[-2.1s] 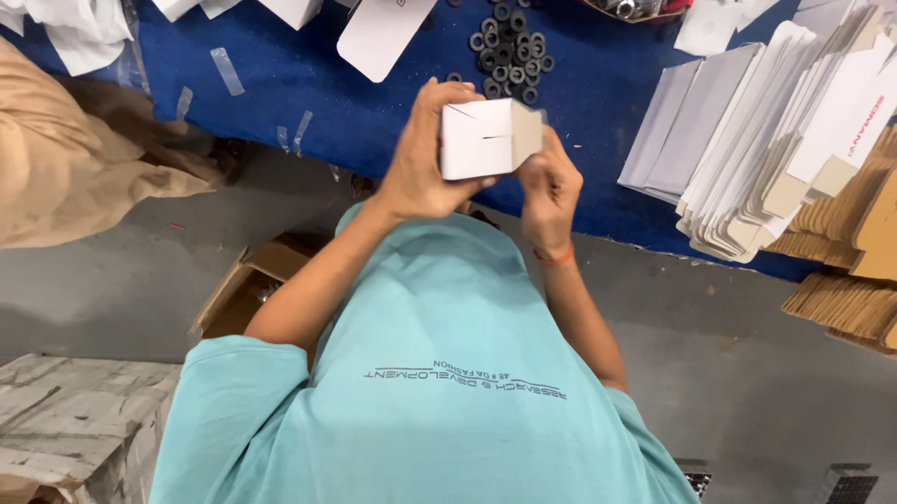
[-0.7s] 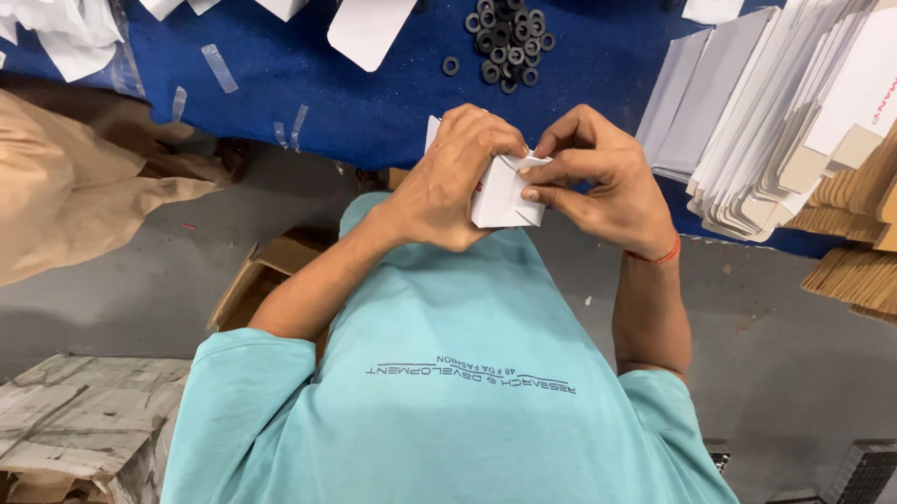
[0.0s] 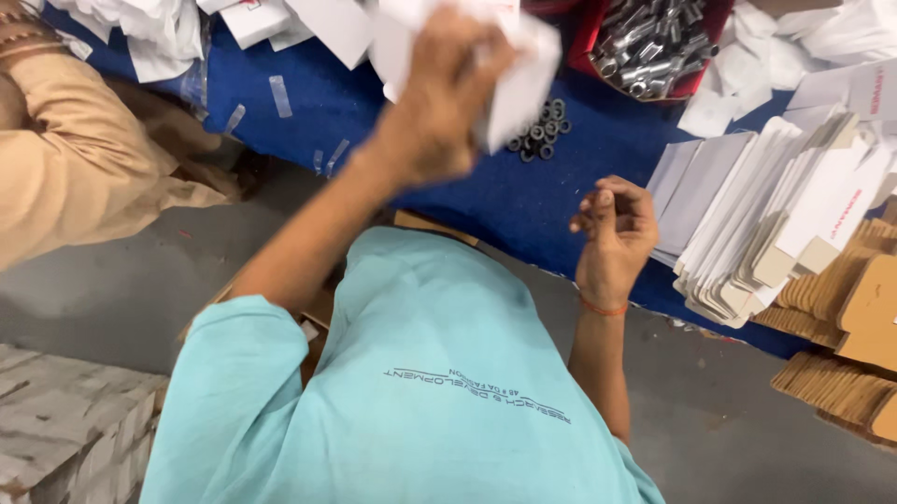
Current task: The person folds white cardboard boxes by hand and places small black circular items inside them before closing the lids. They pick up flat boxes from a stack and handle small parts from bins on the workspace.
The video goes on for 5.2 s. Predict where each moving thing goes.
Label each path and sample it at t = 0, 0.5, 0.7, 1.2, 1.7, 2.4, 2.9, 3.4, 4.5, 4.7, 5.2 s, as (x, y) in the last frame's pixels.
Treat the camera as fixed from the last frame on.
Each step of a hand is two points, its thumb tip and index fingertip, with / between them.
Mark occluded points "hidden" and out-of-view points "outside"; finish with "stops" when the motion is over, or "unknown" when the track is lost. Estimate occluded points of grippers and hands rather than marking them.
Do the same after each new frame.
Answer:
white cardboard box: (830, 203) (830, 203) (796, 218) outside (680, 325) (599, 370) (581, 374) (573, 371) (554, 209) stops
left hand: (467, 119)/(502, 65) outside (477, 107)/(528, 40) (594, 248)/(619, 161) (573, 322)/(632, 184) (538, 332)/(617, 210) (532, 345)/(590, 215) (513, 351)/(592, 241) (495, 186)/(495, 153) (538, 220)/(494, 128) (531, 222)/(515, 139)
right hand: (603, 193)/(602, 188) (753, 235)/(816, 236) (742, 232)/(788, 241) (806, 286)/(828, 289) (560, 317)/(598, 290) (642, 274)/(656, 277) (607, 314)/(613, 309) (595, 313)/(601, 302) (532, 241)/(536, 217) (526, 222)/(537, 197) (513, 227)/(571, 167)

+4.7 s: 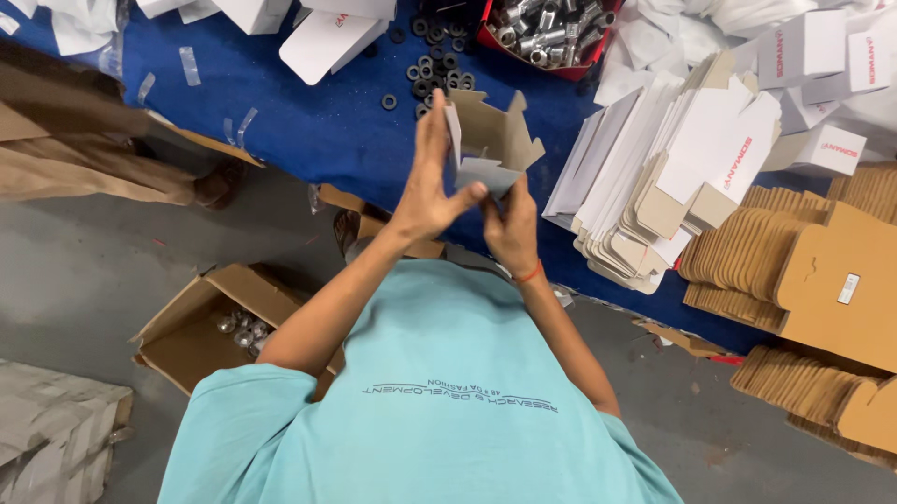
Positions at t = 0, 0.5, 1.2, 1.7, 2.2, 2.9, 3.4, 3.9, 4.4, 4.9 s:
white cardboard box: (488, 147) (485, 148) (482, 170) (477, 189) (478, 178) (483, 178) (481, 179) (481, 182) (471, 178) (487, 217)
left hand: (482, 179)/(430, 86) (482, 187)/(457, 101) (482, 186)/(464, 139) (466, 191)/(457, 153) (463, 181)/(464, 146) (471, 174)/(478, 146) (458, 163)/(477, 143) (465, 158)/(482, 129) (486, 208)/(459, 140) (489, 239)/(484, 185)
right hand: (483, 193)/(491, 166) (468, 195)/(518, 131) (488, 178)/(497, 180) (477, 190)/(494, 182) (481, 182)/(498, 166) (486, 177)/(506, 144) (502, 173)/(498, 145) (501, 170)/(494, 146) (545, 204)/(502, 178) (502, 210)/(521, 200)

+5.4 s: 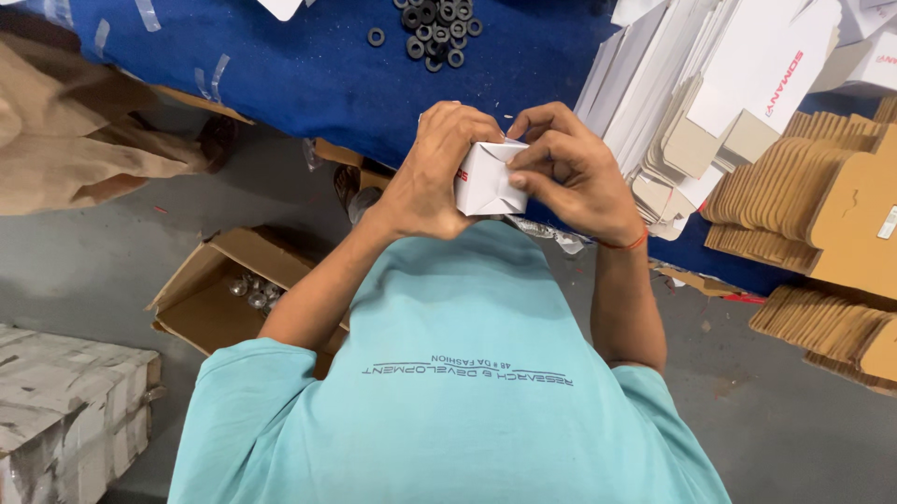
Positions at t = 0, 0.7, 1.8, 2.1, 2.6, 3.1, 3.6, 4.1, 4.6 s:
white cardboard box: (491, 178) (491, 156) hidden hidden hidden hidden hidden hidden hidden
white cardboard box: (754, 77) (754, 77) (754, 77) (751, 114) (829, 110) (547, 176) (459, 163) (476, 248) (482, 215)
left hand: (504, 207)/(496, 142) (494, 178)/(495, 122) outside outside (505, 65)/outside (500, 148)/(503, 109) (403, 288)/(470, 104) (401, 312)/(489, 185) (402, 279)/(477, 140)
right hand: (510, 184)/(519, 170) (514, 147)/(526, 121) (764, 142)/(837, 141) (753, 149)/(779, 154) (817, 169)/(816, 178) (590, 200)/(637, 161) (451, 229)/(478, 154) (550, 156)/(572, 151) (504, 116)/(525, 74)

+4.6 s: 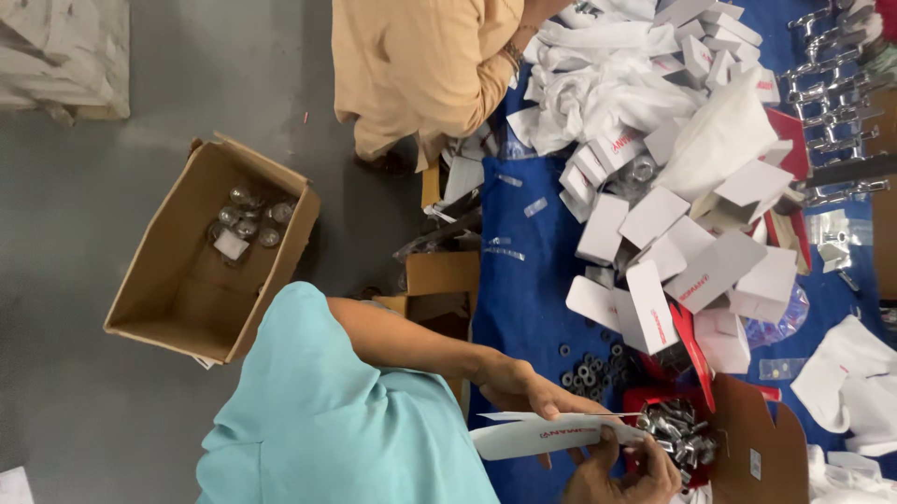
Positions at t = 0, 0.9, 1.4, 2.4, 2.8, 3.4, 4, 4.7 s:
white cardboard box: (547, 434) (633, 425) (641, 404) (625, 410) (640, 390) (635, 386) (596, 379) (591, 393)
left hand: (552, 414)/(618, 430) (538, 411)/(624, 427) (567, 388)/(638, 412) (600, 380)/(612, 373) (608, 399)/(661, 336) (573, 391)/(646, 374) (572, 375)/(594, 360) (580, 379)/(601, 376)
right hand: (610, 432)/(645, 443) (605, 447)/(628, 453) (611, 432)/(643, 428) (595, 423)/(601, 419) (573, 399)/(586, 395) (597, 396)/(651, 416) (567, 384)/(559, 391) (564, 392)/(598, 405)

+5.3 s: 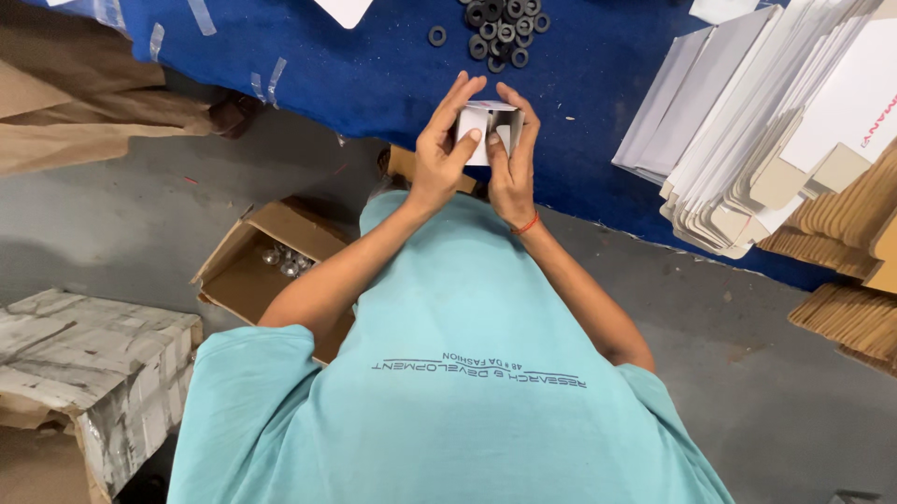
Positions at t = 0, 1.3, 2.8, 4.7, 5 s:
white cardboard box: (488, 133) (489, 132) (496, 181) hidden hidden
white cardboard box: (848, 112) (848, 112) (848, 112) (886, 111) (896, 118)
left hand: (473, 133)/(478, 84) (472, 110)/(491, 82) (497, 202)/(505, 148) outside (440, 59)/outside
right hand: (494, 133)/(512, 93) (502, 123)/(508, 86) (524, 185)/(538, 177) (779, 138)/(879, 142) (815, 148)/(871, 141)

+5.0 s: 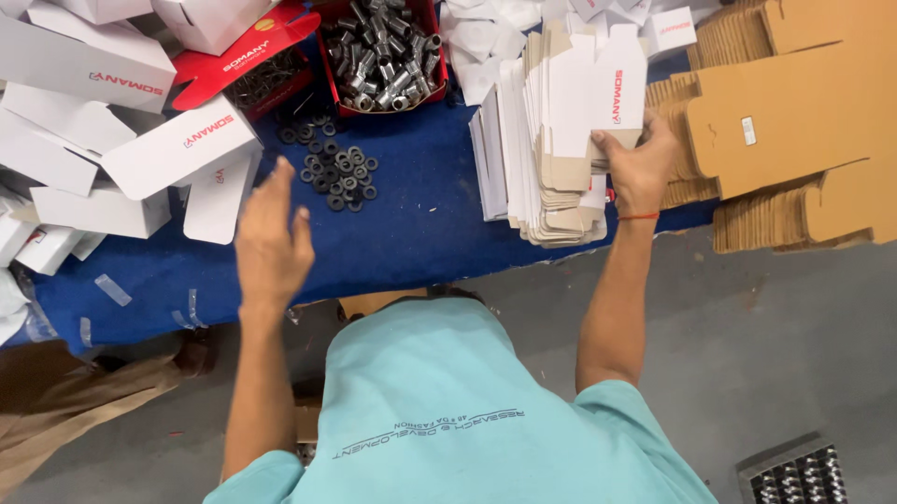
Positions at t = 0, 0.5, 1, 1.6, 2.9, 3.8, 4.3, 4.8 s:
white cardboard box: (596, 95) (386, 196) (247, 289) (175, 319) (297, 194) (336, 190) (352, 200) (355, 202)
left hand: (299, 210)/(280, 157) (431, 270)/(324, 149) (254, 375)/(302, 233) (179, 395)/(238, 238) (255, 211)/(259, 191) (368, 224)/(286, 170) (366, 217)/(326, 185) (342, 213)/(310, 183)
right hand: (597, 130)/(626, 107) (451, 241)/(456, 214) (289, 322)/(251, 273) (250, 254)/(222, 264) (349, 216)/(340, 210) (366, 199)/(356, 200) (370, 210)/(369, 174) (372, 206)/(353, 168)

